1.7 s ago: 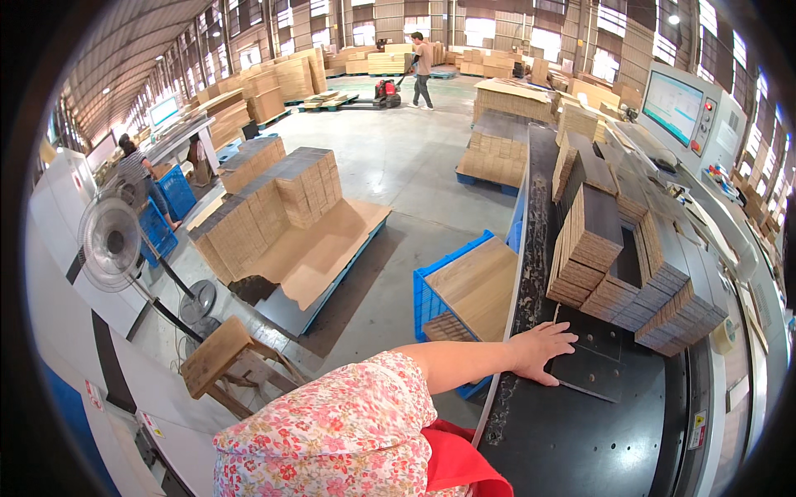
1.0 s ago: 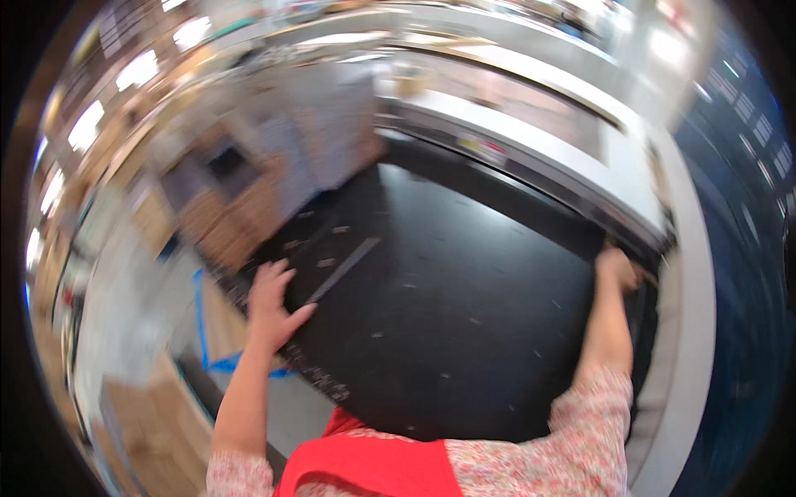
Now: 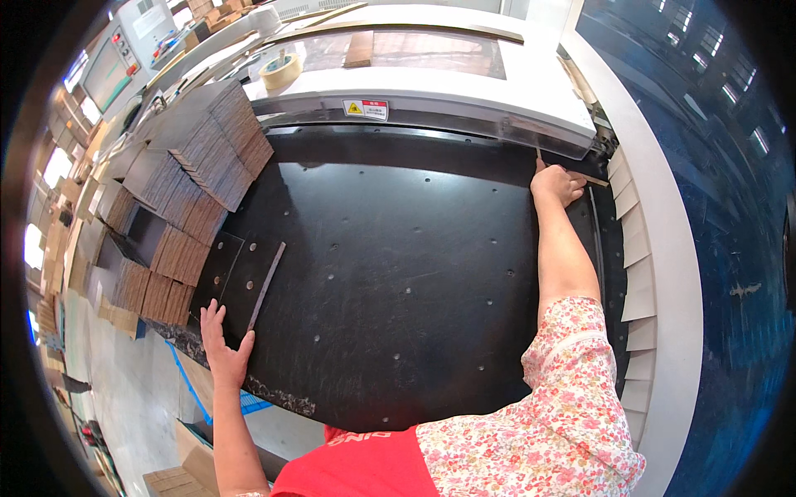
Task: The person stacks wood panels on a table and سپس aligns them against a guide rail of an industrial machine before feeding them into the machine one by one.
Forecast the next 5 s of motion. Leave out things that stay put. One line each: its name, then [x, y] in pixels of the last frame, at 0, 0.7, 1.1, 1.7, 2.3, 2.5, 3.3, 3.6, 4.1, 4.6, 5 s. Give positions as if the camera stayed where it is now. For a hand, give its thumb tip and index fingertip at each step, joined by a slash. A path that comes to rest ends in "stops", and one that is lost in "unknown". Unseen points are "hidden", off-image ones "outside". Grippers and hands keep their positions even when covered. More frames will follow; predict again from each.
pair of dark drilled wood panels: [241, 281] [241, 281] [233, 290] [279, 297] [241, 287] [224, 304] [297, 247] [400, 151] [490, 146] [476, 147] [470, 152]
left hand: [245, 336]/[222, 307] [262, 330]/[230, 304] [269, 338]/[238, 308] [273, 317]/[252, 291] [244, 311]/[219, 291] [232, 333]/[209, 310] [230, 335]/[215, 313] [232, 335]/[217, 314] [238, 335]/[218, 313] stops
right hand: [540, 161]/[568, 174] [544, 159]/[561, 169] [340, 257]/[312, 220] [319, 304]/[279, 282] [282, 286]/[251, 262] [268, 303]/[239, 274] [321, 263]/[289, 220] [402, 170]/[414, 105] [468, 150]/[521, 116] [455, 161]/[508, 123] [450, 167]/[502, 129]

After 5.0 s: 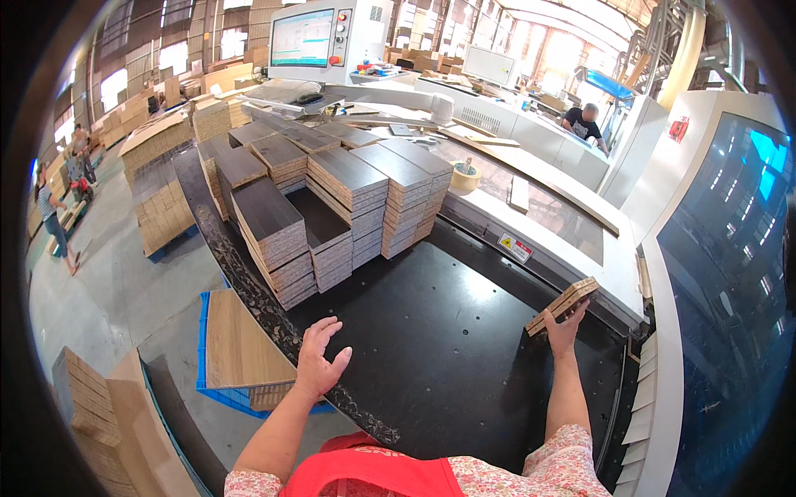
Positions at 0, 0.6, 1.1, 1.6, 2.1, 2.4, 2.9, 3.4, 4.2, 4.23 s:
pair of dark drilled wood panels: [561, 307] [559, 299] [547, 289] [462, 318] [477, 327] [498, 324] [560, 301] [541, 304] [525, 274] [525, 272]
left hand: [348, 352]/[339, 326] [357, 349]/[347, 323] [359, 345]/[348, 320] [398, 334]/[379, 311] [466, 318]/[460, 313] [485, 318]/[482, 319] [378, 345]/[371, 322] [350, 361]/[347, 345] stops
right hand: [546, 312]/[588, 299] [546, 301]/[582, 288] [536, 302]/[568, 272] [481, 341]/[471, 300] [503, 334]/[516, 297] [525, 329]/[530, 320] [575, 284]/[586, 269] [556, 279]/[563, 261] [529, 262]/[528, 240] [530, 262]/[528, 240]

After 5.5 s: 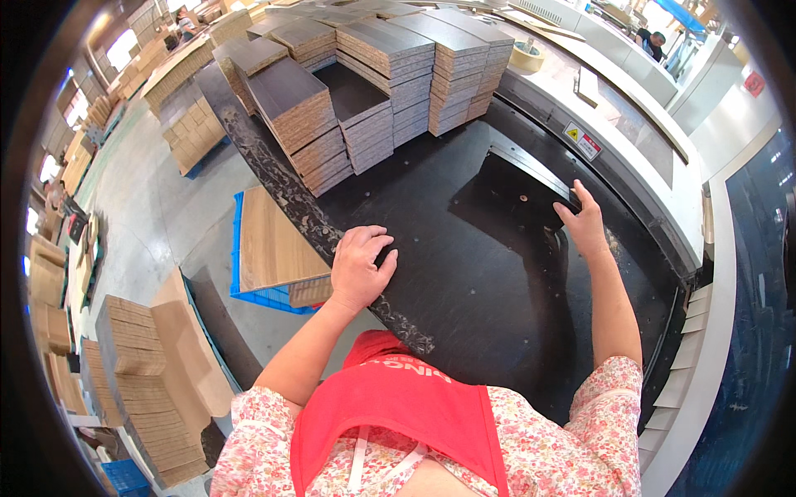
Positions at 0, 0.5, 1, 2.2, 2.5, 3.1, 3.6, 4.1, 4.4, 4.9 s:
pair of dark drilled wood panels: [529, 184] [513, 179] [554, 162] [409, 229] [414, 231] [386, 200] stops
yellow air blow gun with coiled hose: hidden hidden hidden hidden [575, 484] [575, 484] [521, 410] [489, 416] [550, 475] [555, 480]
left hand: [392, 254]/[388, 243] [390, 253]/[388, 242] [391, 254]/[388, 242] [389, 261]/[367, 218] [373, 279]/[378, 232] [363, 233]/[346, 191] [378, 243]/[370, 206] [376, 243]/[367, 205] [375, 242]/[365, 204] [371, 232]/[362, 195]
right hand: [556, 207]/[574, 181] [513, 185]/[526, 156] [561, 155]/[578, 139] [401, 229]/[386, 198] [486, 315]/[493, 297] [531, 472]/[544, 489] [503, 412]/[516, 410] [478, 426]/[490, 430] [537, 474]/[535, 481] [544, 479]/[545, 482]

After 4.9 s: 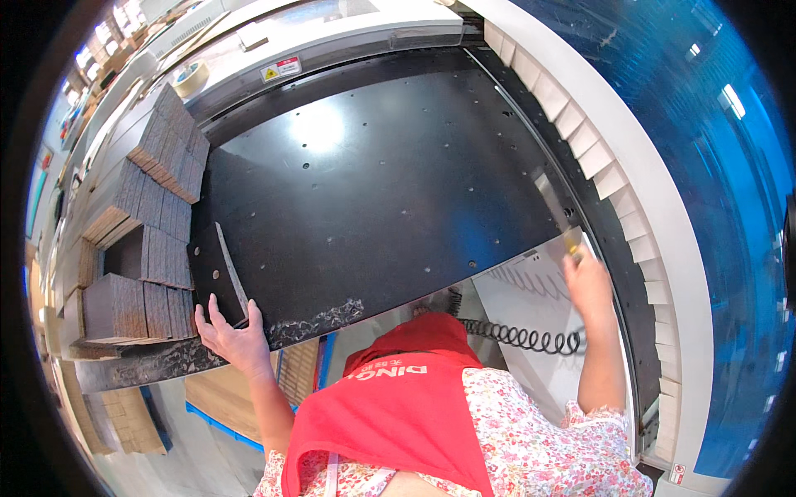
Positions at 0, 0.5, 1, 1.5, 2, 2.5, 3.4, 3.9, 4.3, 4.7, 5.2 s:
pair of dark drilled wood panels: [215, 276] [218, 277] [300, 190] [414, 62] [392, 48] [226, 266] [220, 277] stops
dark rectangular wood panel: [97, 308] [97, 308] [97, 308] [97, 308] [97, 308] [97, 308] [99, 314] [125, 248] [250, 198] [271, 231] [268, 245]
yellow air blow gun with coiled hose: [572, 246] [593, 231] [591, 229] hidden hidden hidden hidden hidden hidden hidden hidden
left hand: [245, 305]/[209, 295] [254, 305]/[214, 296] [328, 229]/[285, 212] [324, 221]/[298, 209] [294, 271]/[276, 262] [278, 305]/[215, 318] [250, 294]/[205, 305] [250, 296]/[210, 305] [251, 292]/[238, 293] [245, 265]/[245, 255] [249, 277]/[248, 272]
right hand: [566, 255]/[570, 255] [568, 238]/[579, 236] [382, 210]/[361, 190] [413, 60]/[420, 49] [397, 65]/[406, 51] [245, 269]/[216, 270] [127, 327]/[101, 282] [167, 167]/[156, 217] [323, 154]/[288, 191] [335, 175]/[306, 216] [328, 185]/[298, 232]

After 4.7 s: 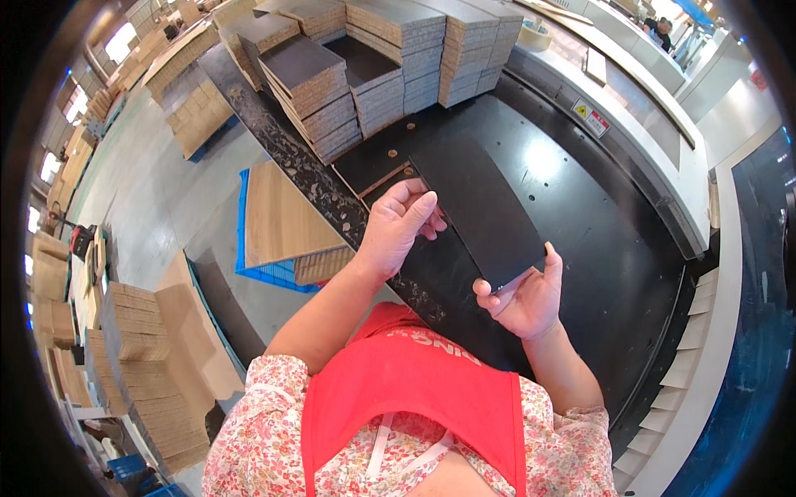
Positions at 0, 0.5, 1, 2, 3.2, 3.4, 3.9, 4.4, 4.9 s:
dark rectangular wood panel: hidden hidden hidden hidden [626, 179] [626, 179] [574, 166] [519, 191] [491, 207]
dark rectangular wood panel: [479, 211] [464, 213] [450, 206] [440, 209] [559, 269] [580, 267] [580, 267] [592, 253] [663, 249]
left hand: [429, 195]/[436, 188] [419, 202]/[419, 196] [389, 186]/[435, 186] [430, 211]/[433, 192] [393, 230]/[391, 220] [400, 230]/[399, 220] [420, 236]/[422, 224] [488, 222]/[499, 195] [440, 255]/[455, 229]
right hand: [548, 239]/[505, 235] [535, 235]/[484, 231] [489, 277]/[480, 230] [481, 281]/[536, 214] [534, 272]/[551, 237] [592, 205]/[611, 189] [571, 198]/[574, 189] [569, 282]/[580, 275] [652, 262]/[651, 264]

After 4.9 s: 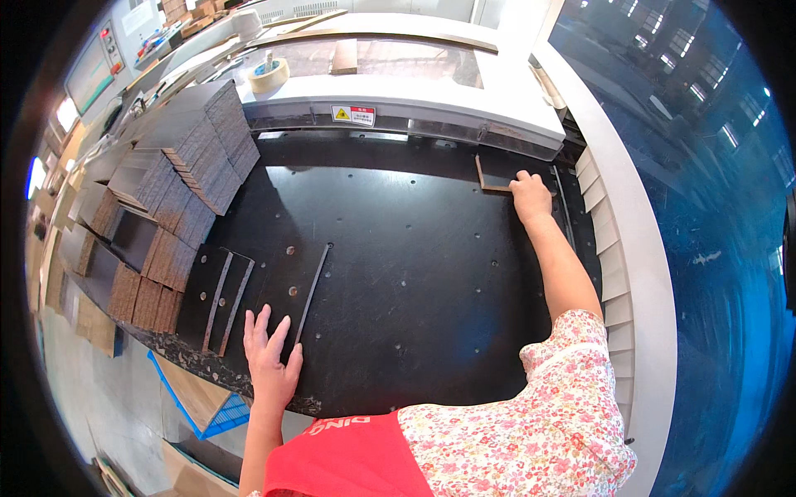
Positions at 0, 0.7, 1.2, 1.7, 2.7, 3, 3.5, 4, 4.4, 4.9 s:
dark rectangular wood panel: [296, 286] [294, 291] [294, 291] [294, 291] [294, 291] [317, 301] [387, 234] [519, 171] [536, 173] [552, 196]
dark rectangular wood panel: [512, 174] [513, 171] [531, 166] [544, 162] [538, 164] [512, 195] [512, 195] hidden hidden hidden
left hand: [294, 349]/[287, 322] [292, 355]/[285, 328] [292, 356]/[283, 329] [292, 350]/[284, 323] [302, 338]/[256, 313] [318, 350]/[275, 309] [321, 358]/[282, 314] [314, 355]/[303, 334] stops
right hand: [514, 190]/[514, 192] [515, 190]/[515, 190] [531, 177]/[532, 179] [524, 169]/[549, 174] [516, 158]/[532, 172] [401, 238]/[398, 202] [407, 268]/[389, 202] [529, 181]/[530, 180] [543, 195]/[542, 185] [560, 194]/[568, 186]

